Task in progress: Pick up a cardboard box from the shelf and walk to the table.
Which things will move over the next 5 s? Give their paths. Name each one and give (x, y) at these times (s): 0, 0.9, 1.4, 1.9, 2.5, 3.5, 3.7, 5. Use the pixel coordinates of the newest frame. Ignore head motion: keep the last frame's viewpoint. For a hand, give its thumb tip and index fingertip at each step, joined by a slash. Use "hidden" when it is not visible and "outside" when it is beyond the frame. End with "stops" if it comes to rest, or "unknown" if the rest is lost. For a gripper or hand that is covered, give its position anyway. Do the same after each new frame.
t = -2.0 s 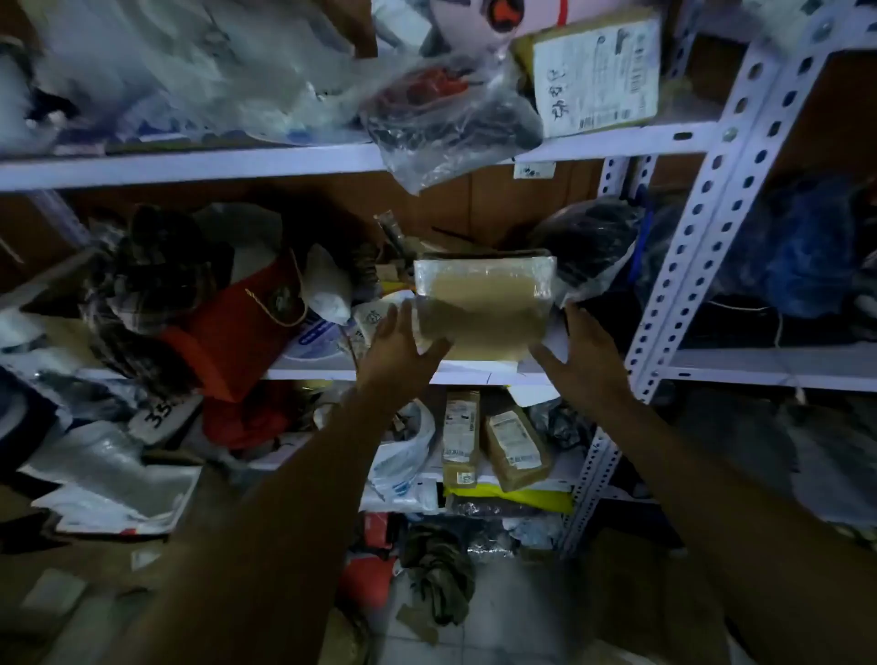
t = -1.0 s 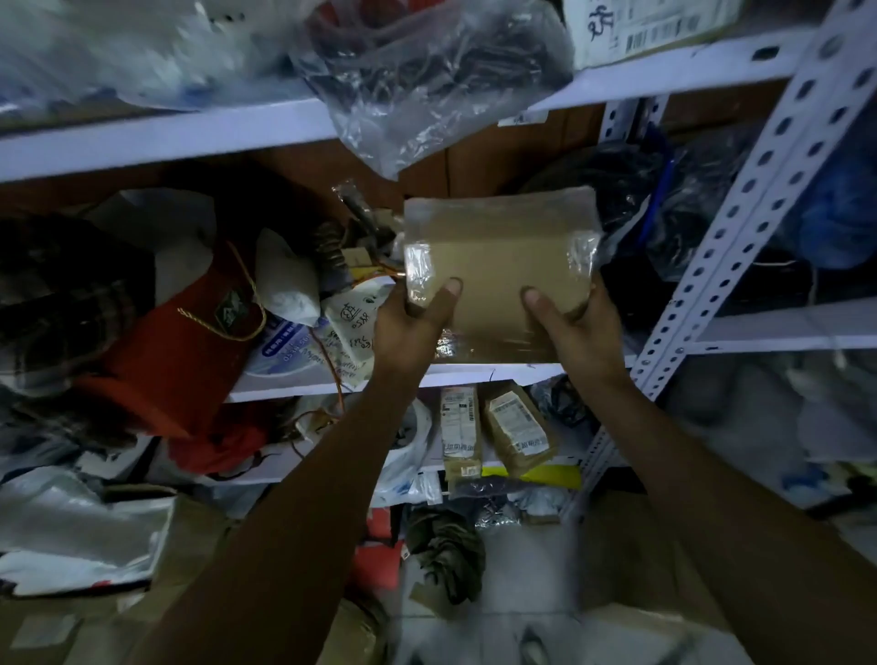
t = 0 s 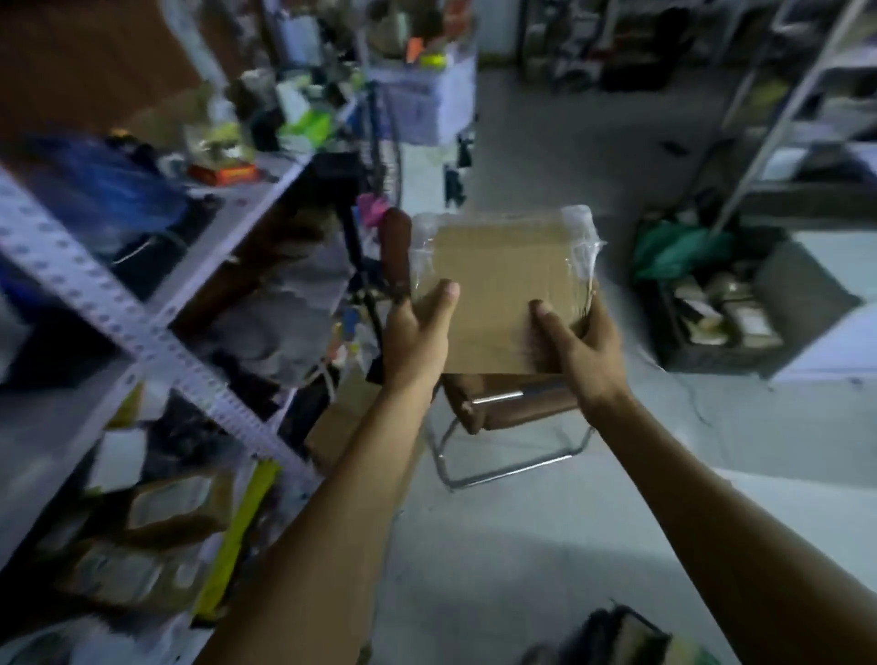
taped cardboard box: (503, 292) outside outside outside outside outside outside outside
left hand: (452, 285)/(449, 298) outside outside outside outside outside outside outside
right hand: (539, 301)/(565, 273) outside outside outside outside outside outside outside

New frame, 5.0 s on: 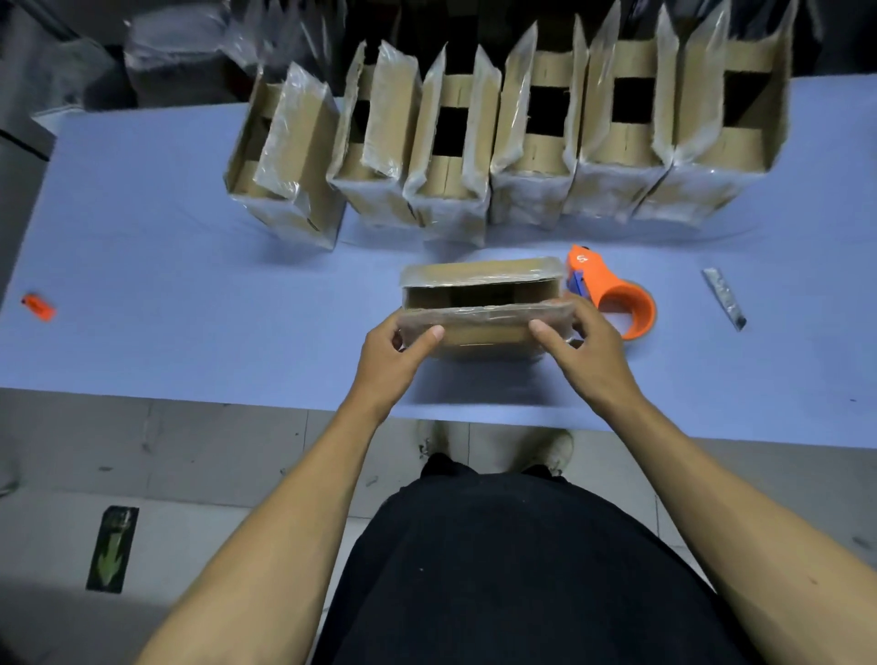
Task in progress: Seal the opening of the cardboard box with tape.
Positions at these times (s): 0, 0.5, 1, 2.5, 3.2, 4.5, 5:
taped cardboard box: (485, 308) (481, 306) (487, 304) (465, 327) (465, 327) (485, 317) (491, 309)
orange and blue tape dispenser: (610, 292) (610, 292) (604, 293) (482, 263) (465, 270) (481, 284) (557, 288)
left hand: (440, 327)/(436, 316) (483, 319)/(459, 263) (481, 324)/(464, 275) (411, 240)/(433, 260) (392, 263)/(404, 277) (416, 267)/(439, 282) (421, 268)/(438, 281)
right hand: (530, 322)/(538, 312) (504, 319)/(511, 272) (582, 322)/(600, 304) (471, 297)/(484, 249) (462, 304)/(467, 256) (481, 301)/(477, 251) (573, 317)/(565, 256)

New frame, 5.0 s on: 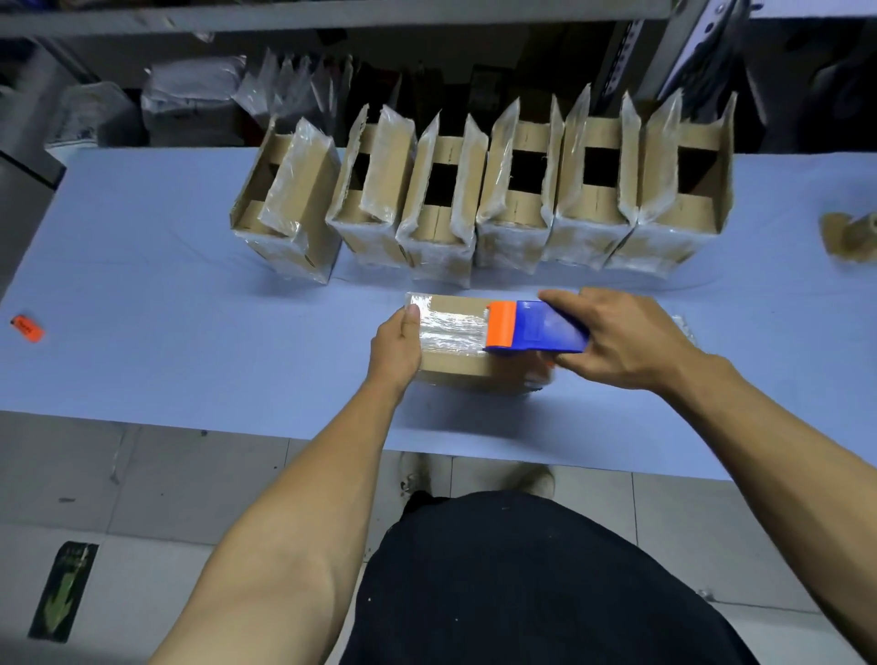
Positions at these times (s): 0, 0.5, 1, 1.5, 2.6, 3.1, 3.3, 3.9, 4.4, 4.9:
taped cardboard box: (474, 346) (496, 339) (491, 339) (499, 335) (485, 405) (520, 410) stops
orange and blue tape dispenser: (536, 328) (691, 348) (765, 338) (734, 329) (689, 323) (635, 309) (621, 298) (606, 307) (586, 315) (600, 332)
left hand: (411, 305)/(426, 317) (454, 311)/(435, 279) (532, 330)/(522, 293) (555, 337)/(522, 296) (510, 314)/(489, 321) (491, 276)/(492, 293) (529, 258)/(548, 284) (507, 271)/(533, 285) (505, 277)/(519, 295) (460, 312)/(474, 331)
right hand: (549, 355)/(542, 300) (594, 373)/(594, 330) (600, 378)/(616, 345) (614, 377)/(632, 354) (598, 346)/(622, 323) (579, 327)/(602, 291) (572, 312)/(599, 269) (559, 316)/(582, 269) (551, 322)/(572, 272) (572, 348)/(579, 300)

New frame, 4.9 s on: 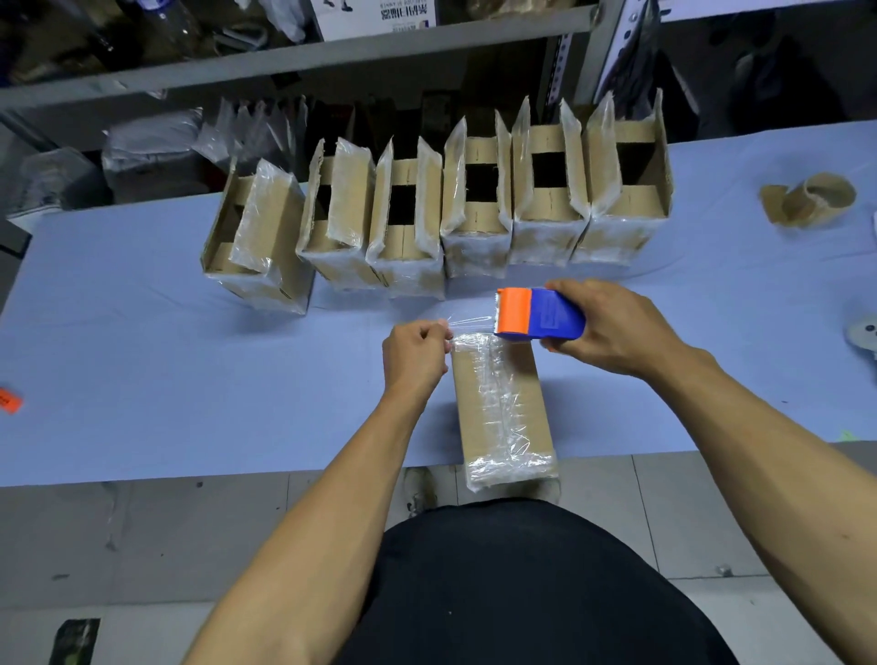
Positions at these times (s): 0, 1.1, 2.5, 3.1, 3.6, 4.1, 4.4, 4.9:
taped cardboard box: (503, 409) (499, 407) (497, 416) (490, 417) (456, 357) (457, 328) (459, 330) (444, 342)
orange and blue tape dispenser: (540, 314) (602, 309) (583, 318) (518, 340) stops
left hand: (436, 322)/(451, 338) (474, 327)/(474, 337) (469, 341)/(455, 329) (454, 340)/(460, 340) (426, 282)/(430, 278) (448, 300)/(435, 292) (443, 294)/(439, 276) (400, 295)/(404, 306)
right hand: (545, 341)/(545, 295) (577, 356)/(576, 311) (562, 359)/(570, 306) (520, 340)/(505, 341) (482, 268)/(488, 279) (489, 294)/(502, 302) (490, 288)/(491, 278) (472, 313)/(487, 292)

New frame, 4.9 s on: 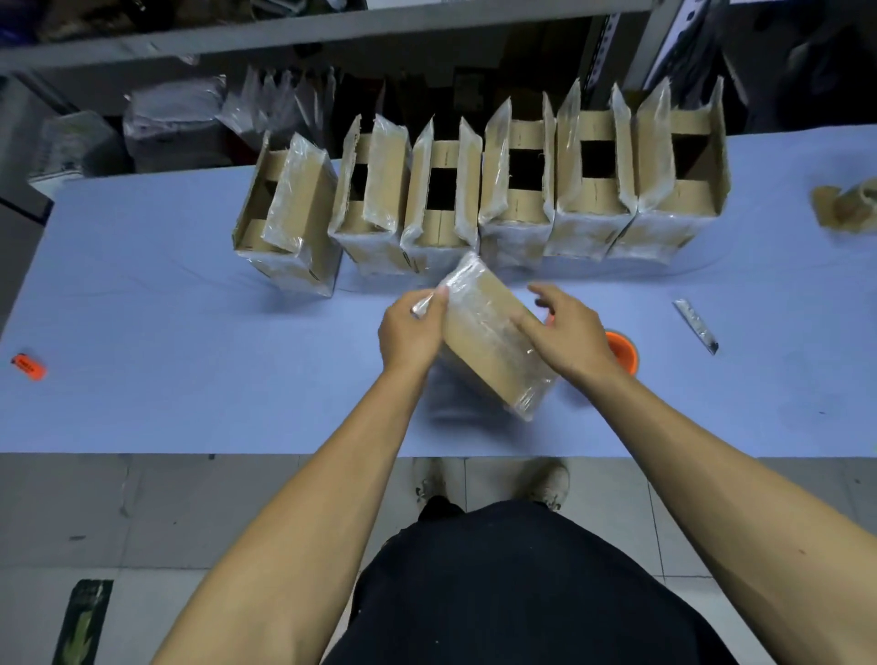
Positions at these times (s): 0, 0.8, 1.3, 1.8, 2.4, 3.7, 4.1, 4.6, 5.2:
taped cardboard box: (489, 336) (488, 395) (503, 395) (519, 396) (517, 402) (517, 402) (522, 398) (530, 393) (544, 392)
orange and blue tape dispenser: (614, 351) (614, 351) (594, 319) (605, 280) (608, 292) (608, 337) (608, 331) (625, 329) (664, 343)
left hand: (440, 284)/(442, 295) (480, 356)/(475, 347) (498, 329)/(496, 325) (500, 329)/(487, 316) (527, 256)/(534, 268) (452, 300)/(459, 325) (484, 320)/(477, 345) (522, 308)/(514, 333) (529, 308)/(521, 337)
right hand: (514, 307)/(528, 285) (522, 332)/(525, 334) (569, 368)/(598, 328) (586, 317)/(613, 297) (575, 312)/(603, 263) (604, 360)/(617, 324) (599, 360)/(617, 322) (604, 363)/(617, 323) (649, 372)/(661, 347)

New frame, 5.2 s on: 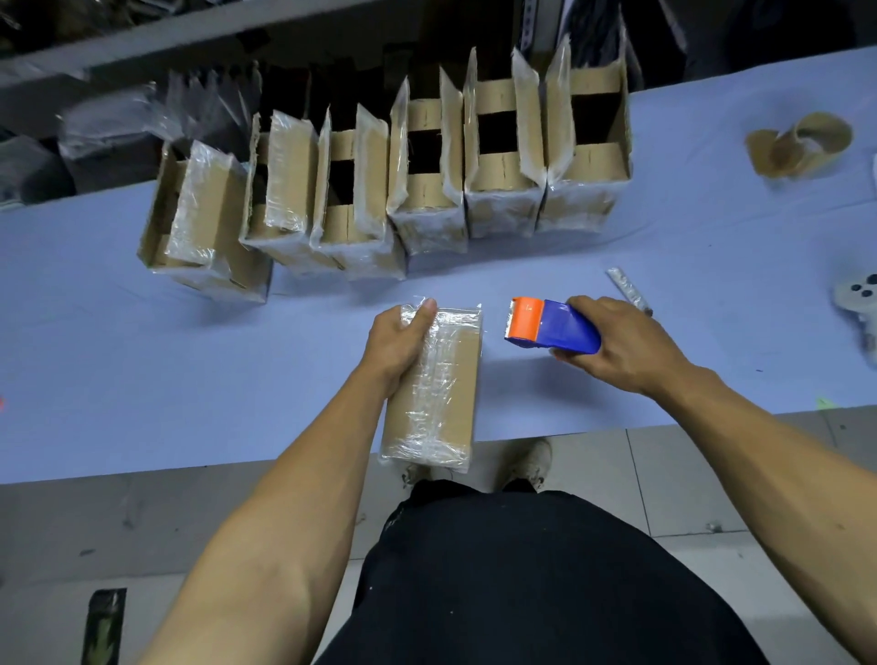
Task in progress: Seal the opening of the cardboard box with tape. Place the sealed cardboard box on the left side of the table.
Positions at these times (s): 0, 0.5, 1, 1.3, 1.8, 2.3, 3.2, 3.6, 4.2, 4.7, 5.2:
taped cardboard box: (434, 387) (431, 384) (425, 387) (416, 395) (363, 357) (378, 354) (374, 350) (351, 360) (349, 356) (177, 375) outside
orange and blue tape dispenser: (552, 325) (519, 316) (513, 306) (525, 315) (525, 315) (525, 315) (525, 315) (525, 315) (525, 315) (525, 315) hidden
left hand: (435, 299)/(435, 328) (437, 299)/(434, 316) (412, 315)/(405, 310) (412, 314)/(416, 316) (360, 291)/(367, 284) (378, 285)/(360, 267) (350, 312)/(331, 290) (326, 342)/(315, 321) (328, 357)/(326, 345) (180, 372)/(191, 365) (34, 346)/(49, 341)
right hand: (559, 352)/(570, 325) (532, 333)/(527, 301) (509, 327)/(502, 317) (462, 313)/(451, 319) (420, 287)/(419, 297) (421, 284)/(438, 262) (441, 302)/(454, 314) (430, 327)/(447, 356) (418, 327)/(426, 313) (264, 331)/(275, 317) (99, 316)/(123, 309)

